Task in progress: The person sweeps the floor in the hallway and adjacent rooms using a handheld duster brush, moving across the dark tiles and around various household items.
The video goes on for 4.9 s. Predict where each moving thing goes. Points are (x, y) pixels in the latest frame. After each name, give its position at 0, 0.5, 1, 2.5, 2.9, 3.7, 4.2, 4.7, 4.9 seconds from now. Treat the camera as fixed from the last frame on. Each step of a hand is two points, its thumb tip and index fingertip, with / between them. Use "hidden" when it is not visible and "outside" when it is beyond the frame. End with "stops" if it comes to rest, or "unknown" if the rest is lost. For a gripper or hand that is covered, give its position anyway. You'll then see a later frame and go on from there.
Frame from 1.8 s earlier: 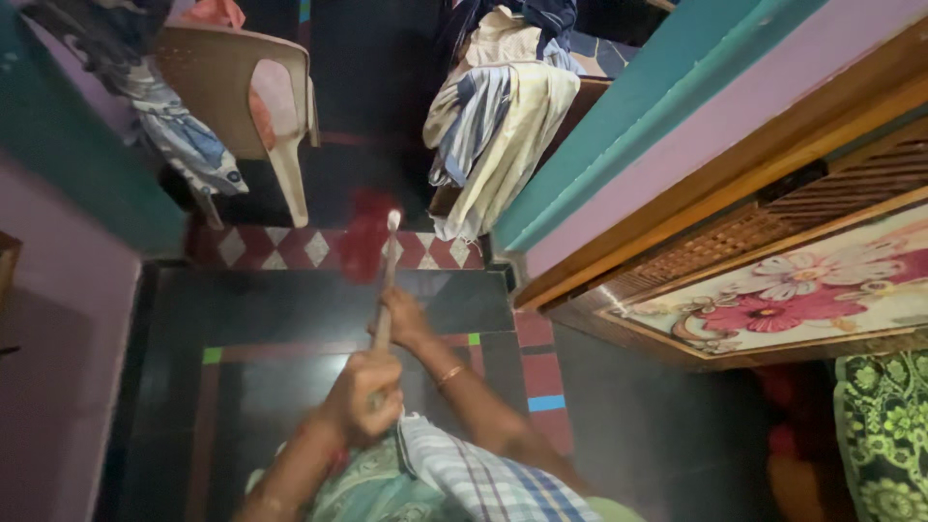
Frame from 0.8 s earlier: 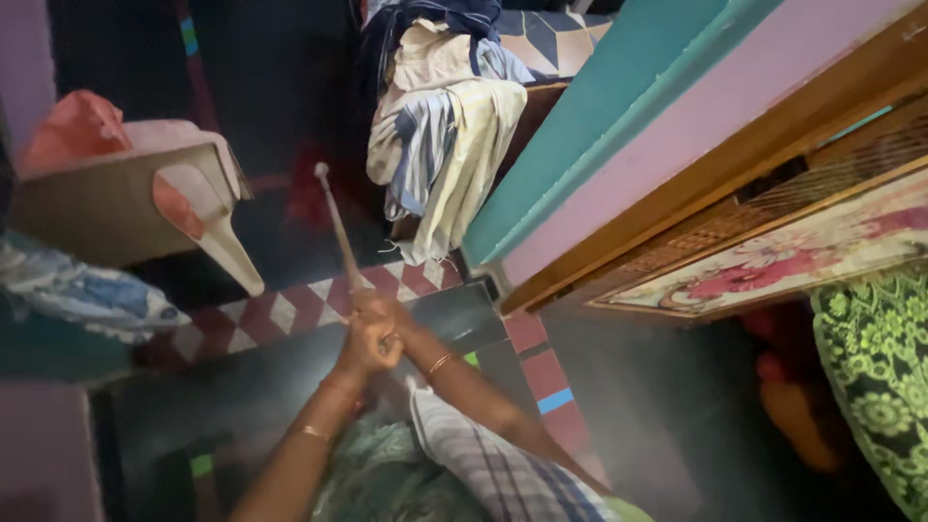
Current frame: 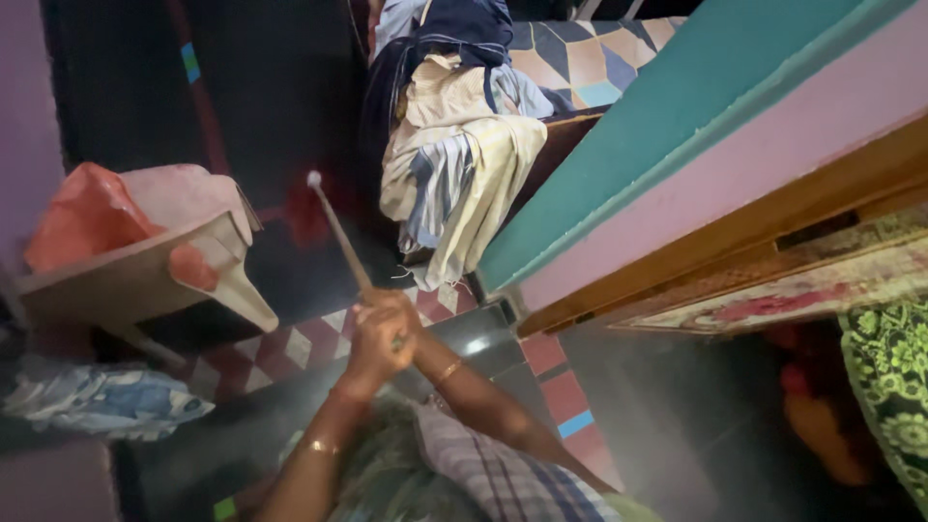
red mop with wooden handle: (329, 213) (378, 231) (366, 194) (314, 347) (365, 518) outside outside outside outside
left hand: (411, 337)/(399, 337) (449, 346)/(431, 342) (424, 320)/(412, 322) outside outside outside outside outside outside
right hand: (352, 315)/(361, 313) (378, 333)/(382, 320) (367, 292)/(379, 294) (322, 416)/(329, 416) (330, 518)/(335, 515) outside outside outside outside

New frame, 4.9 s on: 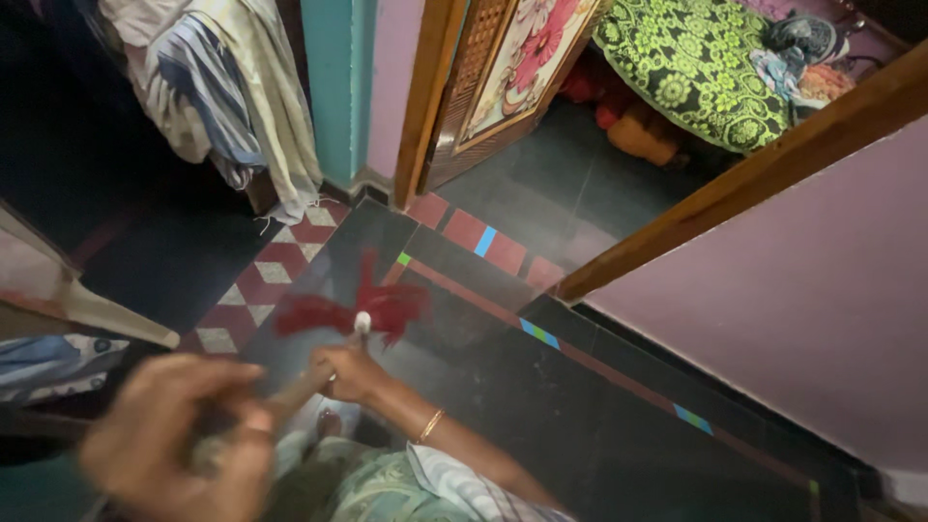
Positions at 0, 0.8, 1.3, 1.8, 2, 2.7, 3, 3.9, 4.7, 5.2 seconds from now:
red mop with wooden handle: (361, 328) (535, 417) (571, 489) (451, 342) (374, 278) (418, 353) (539, 401) outside (837, 487) (869, 472)
left hand: (241, 411)/(238, 371) (396, 340)/(406, 328) (480, 394)/(493, 400) (290, 397)/(334, 393) (281, 442)/(315, 412) (251, 351)/(251, 331) (391, 339)/(392, 320) outside (771, 518)/(761, 503) (847, 520)/(838, 498)
right hand: (311, 386)/(316, 374) (462, 398)/(465, 391) (492, 451)/(499, 442) (367, 344)/(378, 355) (317, 323)/(324, 326) (320, 374)/(332, 377) (444, 374)/(445, 377) (650, 482)/(670, 484) (730, 462)/(729, 475) (758, 469)/(752, 484)

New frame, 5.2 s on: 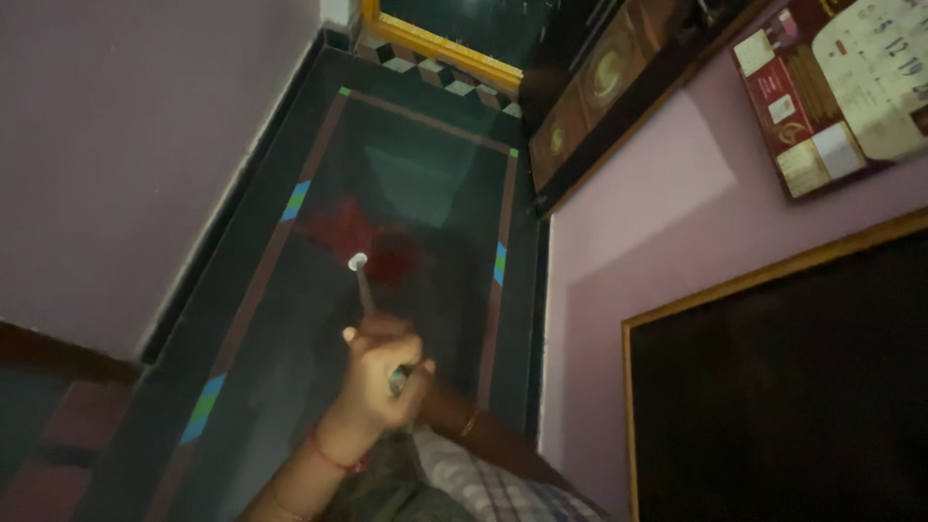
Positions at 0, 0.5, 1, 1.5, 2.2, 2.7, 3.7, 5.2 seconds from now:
red mop with wooden handle: (360, 268) (395, 150) (462, 103) (459, 75) outside outside outside (442, 30)
left hand: (427, 369)/(405, 371) (450, 242)/(436, 246) (536, 173)/(513, 178) (558, 151)/(544, 149) (485, 41)/(468, 33) (490, 11)/(472, 10) (491, 21)/(487, 19) (518, 52)/(518, 59)
right hand: (370, 365)/(387, 371) (424, 221)/(436, 235) (530, 159)/(513, 180) (524, 146)/(514, 164) (475, 76)/(459, 85) (485, 16)/(469, 25) (445, 69)/(446, 68) (463, 99)/(443, 84)

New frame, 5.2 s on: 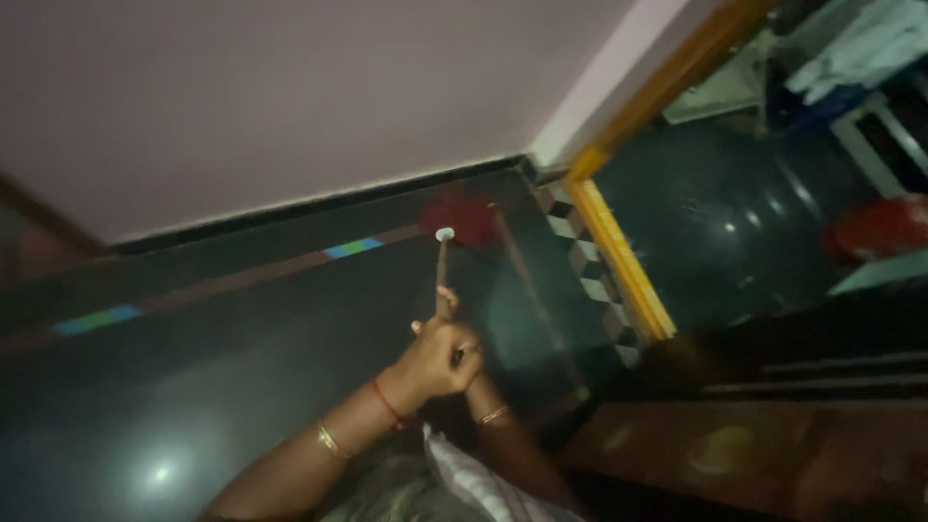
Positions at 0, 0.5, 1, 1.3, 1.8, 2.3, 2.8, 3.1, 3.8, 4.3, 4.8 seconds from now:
red mop with wooden handle: (442, 251) (68, 416) outside outside (402, 391) (448, 402) (47, 480) outside outside outside outside
left hand: (469, 357)/(466, 362) (269, 516)/outside outside outside (327, 512)/outside (303, 455)/(298, 479) outside outside outside outside outside
right hand: (426, 328)/(425, 295) (195, 472)/(181, 436) outside/(136, 513) outside (354, 405)/(369, 405) (353, 419)/(369, 416) (102, 482)/(124, 479) outside outside outside outside

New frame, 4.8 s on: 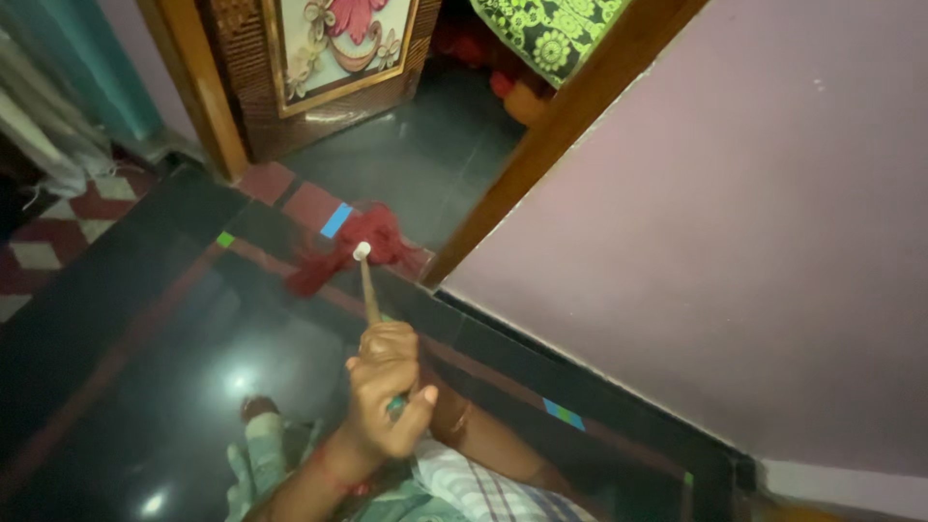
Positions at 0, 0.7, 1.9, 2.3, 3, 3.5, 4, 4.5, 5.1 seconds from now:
red mop with wooden handle: (364, 265) (304, 121) (456, 54) (445, 57) outside (252, 46) (299, 261) (283, 373) outside
left hand: (433, 397)/(403, 400) (282, 209)/(265, 209) (392, 82)/(388, 87) (358, 34)/(357, 40) outside outside (119, 113)/(125, 133) (122, 274)/(115, 288) outside
right hand: (348, 365)/(376, 363) (263, 246)/(274, 239) (377, 131)/(381, 123) (357, 92)/(372, 94) (266, 58)/(289, 39) (217, 128)/(232, 130) (277, 278)/(286, 277) (242, 348)/(249, 346) outside

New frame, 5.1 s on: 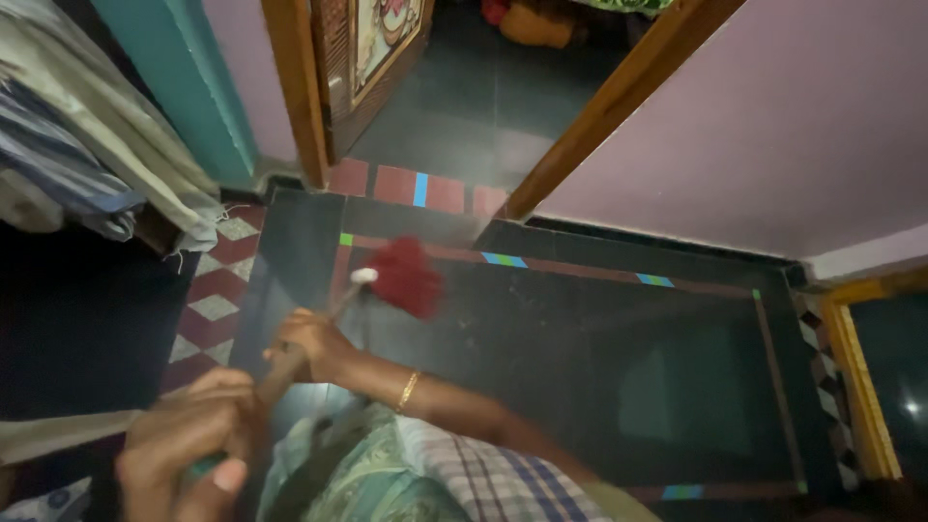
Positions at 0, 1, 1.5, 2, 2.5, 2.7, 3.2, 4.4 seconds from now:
red mop with wooden handle: (357, 284) (541, 385) (666, 462) (578, 403) (342, 347) (339, 396) (453, 409) (529, 385)
left hand: (239, 458)/(243, 452) (414, 406)/(400, 397) (562, 409)/(562, 428) outside (462, 517)/outside outside outside outside
right hand: (271, 360)/(282, 353) (464, 393)/(455, 385) (570, 439)/(572, 427) (477, 388)/(484, 389) (332, 413)/(334, 395) (318, 464)/(328, 448) (383, 423)/(392, 418) (426, 385)/(437, 384)

